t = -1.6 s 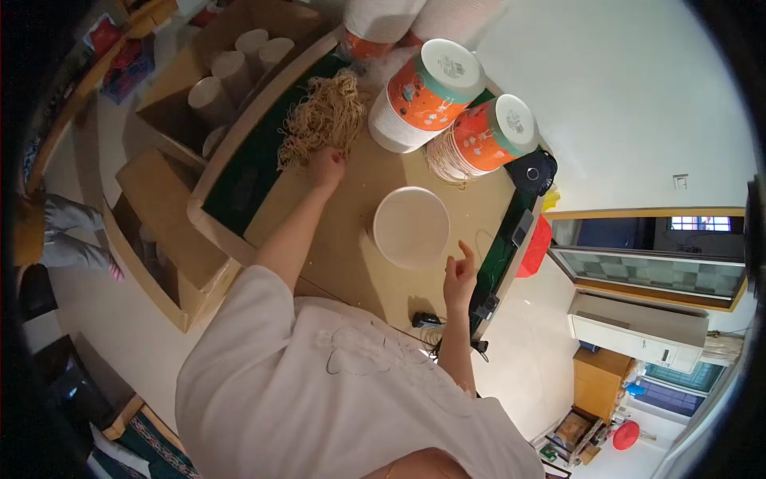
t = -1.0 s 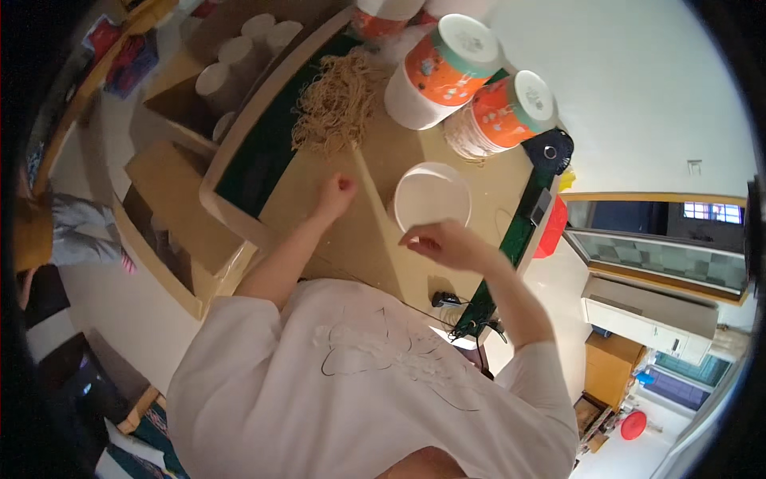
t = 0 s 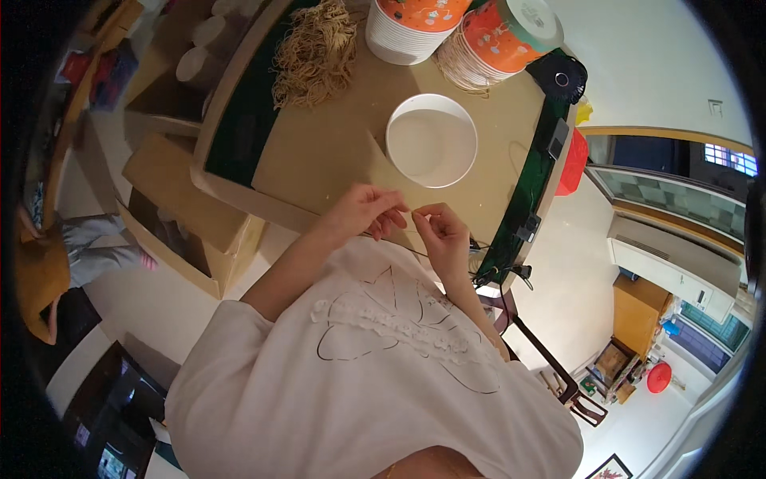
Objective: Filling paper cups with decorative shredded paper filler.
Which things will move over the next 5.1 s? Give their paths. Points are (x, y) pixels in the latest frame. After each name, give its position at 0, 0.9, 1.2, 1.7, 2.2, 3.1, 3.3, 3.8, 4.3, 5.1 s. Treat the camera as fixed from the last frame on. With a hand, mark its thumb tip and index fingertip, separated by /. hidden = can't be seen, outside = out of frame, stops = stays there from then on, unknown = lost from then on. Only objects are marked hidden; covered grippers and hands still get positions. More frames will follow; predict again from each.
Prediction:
orange paper bucket with white interior: (431, 141) (431, 141) (431, 141) (431, 141) (431, 141) (414, 119) (410, 117) (413, 121) (417, 130) (416, 148)
strand of tan paper twine: (407, 212) (414, 210) (421, 207) (426, 206) (423, 206) (411, 207) (410, 204) (411, 203) (443, 175) (400, 201)
left hand: (400, 199)/(403, 210) (414, 203)/(409, 211) (419, 198)/(414, 209) (427, 202)/(422, 208) (441, 173)/(444, 173) (434, 159)/(435, 156) (431, 153)/(435, 152) (438, 157)/(444, 153) (439, 163)/(437, 160) (434, 158)/(438, 161)
right hand: (416, 217)/(417, 218) (422, 210)/(422, 208) (427, 209)/(429, 207) (433, 207)/(435, 206) (455, 189)/(454, 189) (452, 169)/(452, 169) (448, 157)/(450, 156) (448, 155)/(452, 155) (446, 184)/(455, 174) (444, 169)/(444, 164)

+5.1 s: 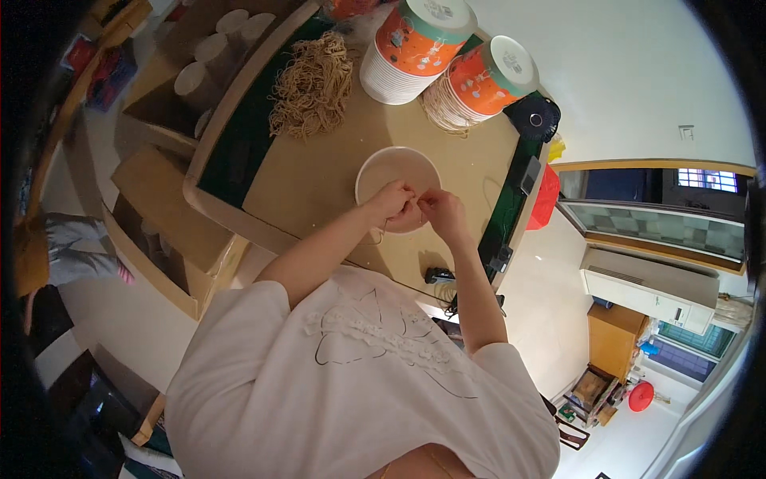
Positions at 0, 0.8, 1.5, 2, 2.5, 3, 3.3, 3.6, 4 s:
strand of tan paper twine: (381, 231) (382, 234) (396, 230) (416, 211) (416, 211) (417, 209) (420, 212) stops
left hand: (414, 192)/(416, 195) (423, 210)/(417, 209) (415, 207)/(418, 209) (412, 213)/(411, 210) (411, 205)/(411, 202) (409, 199)/(406, 199) (410, 201)/(407, 201) (414, 214)/(415, 209) (416, 221)/(416, 217)
right hand: (422, 202)/(423, 197) (422, 206)/(423, 204) (422, 217)/(421, 208) (421, 211)/(422, 211) (419, 213)/(423, 211) (418, 215)/(420, 210) (424, 219)/(427, 215) (427, 223)/(429, 219) (428, 225)/(430, 222)

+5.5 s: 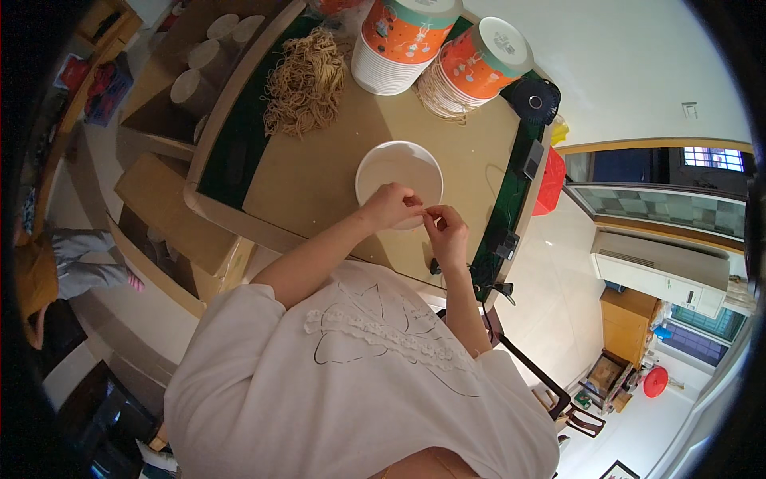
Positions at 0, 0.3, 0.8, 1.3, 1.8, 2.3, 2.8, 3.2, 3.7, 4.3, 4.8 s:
orange paper bucket with white interior: (399, 178) (399, 179) (400, 180) (396, 181) (397, 180) (404, 202) (422, 177) stops
strand of tan paper twine: (425, 211) (422, 212) (422, 212) (430, 224) (387, 208) (355, 183) (381, 178) (376, 196) (391, 207) (394, 213) (401, 221)
left hand: (417, 208)/(416, 208) (418, 213)/(415, 211) (413, 215)/(409, 216) (426, 244)/(420, 245) (377, 179)/(376, 182) (341, 184)/(337, 181) (398, 208)/(403, 211) (365, 208)/(369, 211) (379, 232)/(382, 235) (384, 235)/(388, 238) (386, 219)/(396, 206)
right hand: (427, 217)/(430, 214) (427, 216)/(430, 214) (429, 218)/(433, 214) (427, 224)/(427, 218) (420, 225)/(419, 218) (447, 197)/(444, 194) (434, 208)/(425, 201) (425, 243)/(417, 236) (395, 244)/(380, 254) (394, 236)/(386, 240) (425, 223)/(417, 225)

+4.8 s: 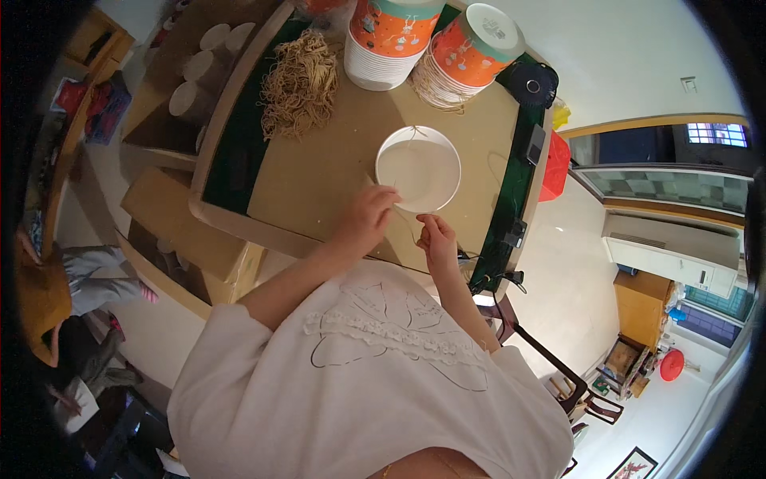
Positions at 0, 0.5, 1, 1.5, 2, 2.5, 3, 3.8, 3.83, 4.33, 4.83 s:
orange paper bucket with white interior: (418, 169) (407, 170) (394, 189) (387, 173) (388, 175) (378, 160) stops
strand of tan paper twine: (405, 216) (427, 219) (413, 205) (411, 208) (412, 208) (416, 218) (412, 220) (415, 181) (415, 181) (407, 185) (409, 184)
left hand: (388, 215)/(397, 201) (412, 187)/(414, 181) (402, 197)/(409, 186) (404, 201)/(416, 192) (413, 202)/(419, 198) (412, 194)/(415, 190) (417, 191)/(414, 187) (395, 180)/(405, 170) (394, 179)/(404, 171) (399, 183)/(405, 178) (405, 187)/(412, 183)
right hand: (428, 216)/(420, 218) (437, 200)/(424, 205) (430, 191)/(420, 196) (428, 192)/(420, 195) (427, 198)/(420, 199) (428, 206)/(420, 214) (419, 199)/(415, 201) (415, 179)/(422, 174) (415, 179)/(422, 174) (411, 183)/(417, 180) (414, 185)/(420, 184)

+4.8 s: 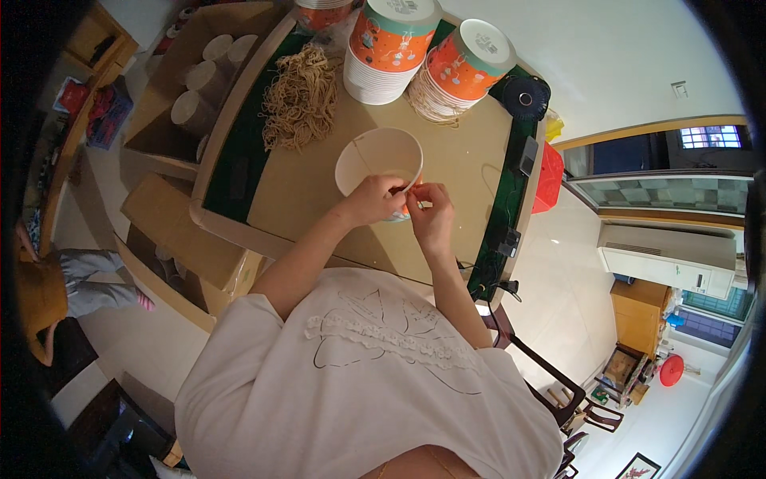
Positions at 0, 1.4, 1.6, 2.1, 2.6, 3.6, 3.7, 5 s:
orange paper bucket with white interior: (381, 171) (398, 193) (401, 193) (399, 194) (397, 190) (392, 193) (392, 193) (383, 196)
strand of tan paper twine: (406, 194) (419, 208) (421, 210) (406, 225) (407, 231) (409, 229) (409, 229) (400, 230)
left hand: (402, 196)/(408, 193) (416, 198)/(416, 194) (389, 184)/(397, 174) (388, 240)/(385, 235) (401, 226)/(399, 219) (407, 219)/(403, 215) (407, 220)/(403, 216) (403, 221)/(403, 227)
right hand: (410, 195)/(416, 193) (419, 211)/(421, 207) (419, 219)/(422, 217) (416, 223)/(419, 221) (413, 229)/(415, 227) (419, 223)/(416, 219) (419, 223)/(416, 219) (410, 232)/(408, 221)

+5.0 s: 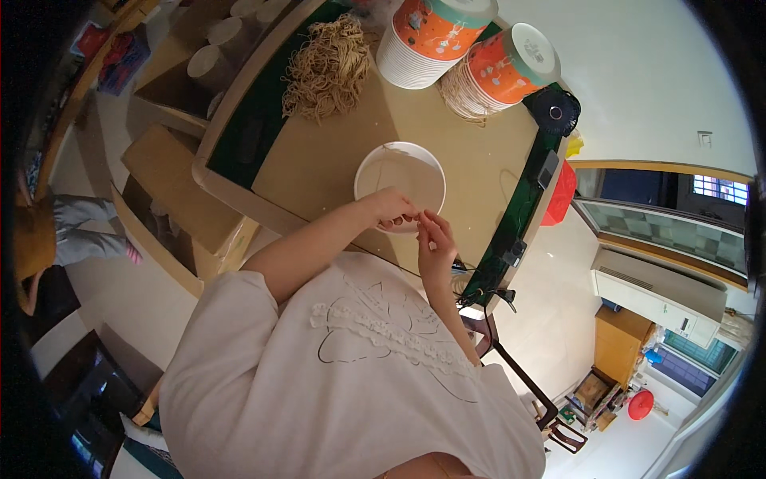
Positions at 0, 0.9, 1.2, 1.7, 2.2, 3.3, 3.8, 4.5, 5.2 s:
left hand: (416, 214)/(414, 220) (412, 216)/(413, 219) (410, 221)/(413, 217) (409, 216)/(410, 214) (411, 209)/(410, 209) (407, 210)/(406, 211) (404, 208)/(404, 205) (406, 205)/(405, 210) (412, 203)/(407, 203)

